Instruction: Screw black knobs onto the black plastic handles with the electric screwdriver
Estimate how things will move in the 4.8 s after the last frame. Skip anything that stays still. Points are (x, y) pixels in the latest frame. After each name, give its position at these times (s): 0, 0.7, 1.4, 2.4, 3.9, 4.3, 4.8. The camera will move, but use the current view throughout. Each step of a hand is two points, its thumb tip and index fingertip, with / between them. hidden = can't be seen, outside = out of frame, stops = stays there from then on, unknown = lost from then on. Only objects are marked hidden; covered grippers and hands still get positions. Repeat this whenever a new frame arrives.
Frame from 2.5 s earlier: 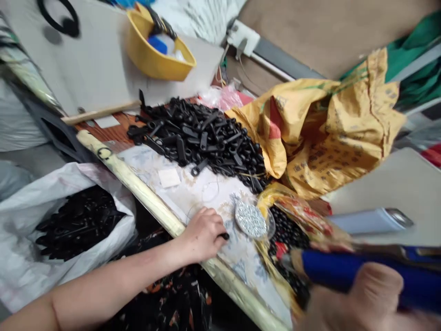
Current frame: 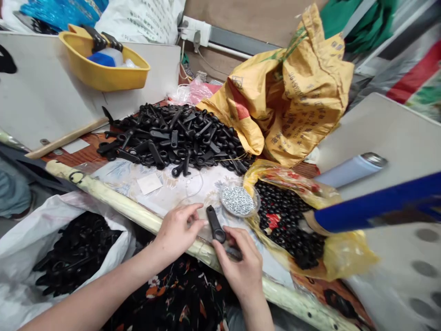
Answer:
black plastic handle: (215, 223) (210, 223) (211, 228) (204, 227) (207, 227) stops
left hand: (199, 218)/(203, 205) (201, 221)/(214, 224) (209, 227)/(216, 226) (211, 234)/(212, 228) (214, 229)/(211, 232) (208, 227)/(211, 231) (208, 227)/(209, 232)
right hand: (216, 239)/(220, 229) (271, 225)/(266, 221) (219, 228)/(214, 223) (231, 191)/(229, 192) (221, 210)/(219, 215) (216, 224)/(206, 220) (215, 225)/(206, 222)

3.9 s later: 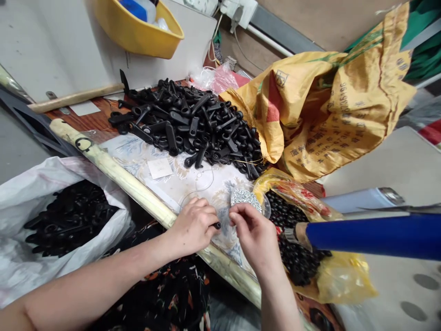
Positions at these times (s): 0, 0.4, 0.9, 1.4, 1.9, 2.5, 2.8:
blue electric screwdriver: (372, 234) (372, 234) (372, 234) (376, 248) (335, 240) (326, 233) (326, 230)
right hand: (235, 212)/(231, 217) (226, 225)/(216, 218) (225, 226)/(215, 220) (371, 214)/(386, 223) (325, 221)/(307, 217) (302, 219)/(293, 213) (277, 210)/(283, 207)

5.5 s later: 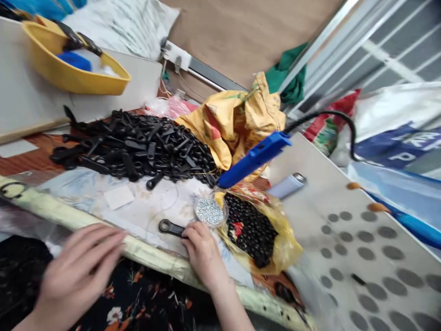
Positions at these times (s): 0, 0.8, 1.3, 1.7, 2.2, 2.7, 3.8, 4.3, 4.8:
black plastic handle: (174, 229) (183, 238) stops
small black knob: hidden hidden (257, 269) (226, 253) (193, 241) (193, 241) hidden (190, 239) (189, 237)
left hand: (114, 251)/(124, 238) (184, 236)/(189, 235) (186, 236)/(190, 233) (188, 238)/(190, 238) (188, 240)/(189, 243) (187, 239)/(191, 241) (185, 237)/(187, 245) (187, 241)/(191, 235) (193, 241)/(187, 244)

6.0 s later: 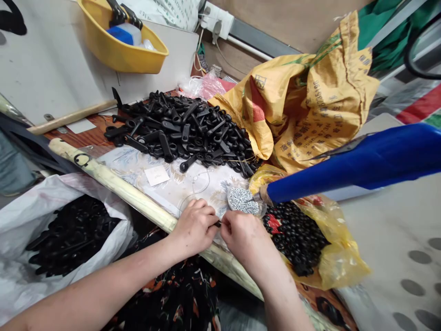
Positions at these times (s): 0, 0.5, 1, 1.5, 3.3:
blue electric screwdriver: (355, 165) (355, 165) (373, 209) (320, 232) (287, 177)
right hand: (228, 221)/(224, 229) (227, 224)/(220, 231) (355, 192)/(361, 201) (305, 209)/(291, 215) (231, 197)/(232, 194)

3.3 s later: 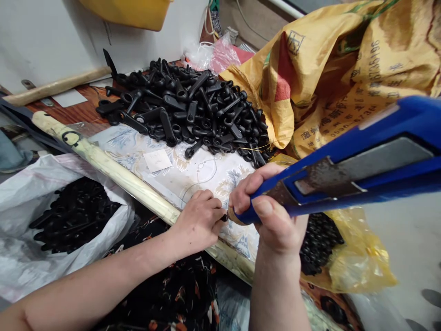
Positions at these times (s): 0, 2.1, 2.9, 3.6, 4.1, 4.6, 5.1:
blue electric screwdriver: (338, 173) outside stops
black plastic handle: hidden (204, 188) (220, 214) (213, 217) (226, 220) (220, 220) (224, 222)
small black knob: hidden hidden hidden hidden hidden (255, 253) (229, 223)
right hand: (255, 198)/(250, 191) (197, 193)/(195, 194) (237, 226)/(235, 213) (231, 224)/(226, 224) (292, 227)/(285, 224) (264, 257)/(254, 247) (235, 225)/(227, 220)

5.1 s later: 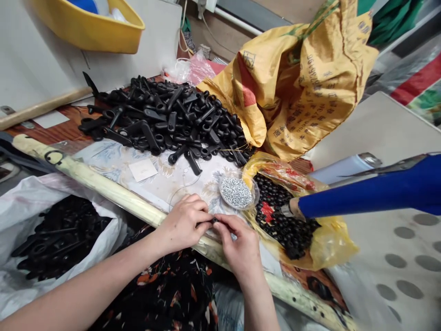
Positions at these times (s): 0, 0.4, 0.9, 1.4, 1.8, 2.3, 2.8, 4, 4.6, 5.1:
left hand: (211, 221)/(212, 227) (211, 220)/(212, 228) (210, 221)/(211, 228) (210, 221)/(212, 227) (211, 222)/(215, 217) (216, 221)/(213, 224) stops
right hand: (219, 222)/(212, 218) (219, 223)/(213, 219) (218, 222)/(214, 220) (216, 223)/(212, 223) (234, 187)/(233, 188) (232, 184)/(230, 187) (231, 185)/(228, 187) (221, 216)/(212, 208) (232, 189)/(228, 186) (235, 190)/(230, 188)

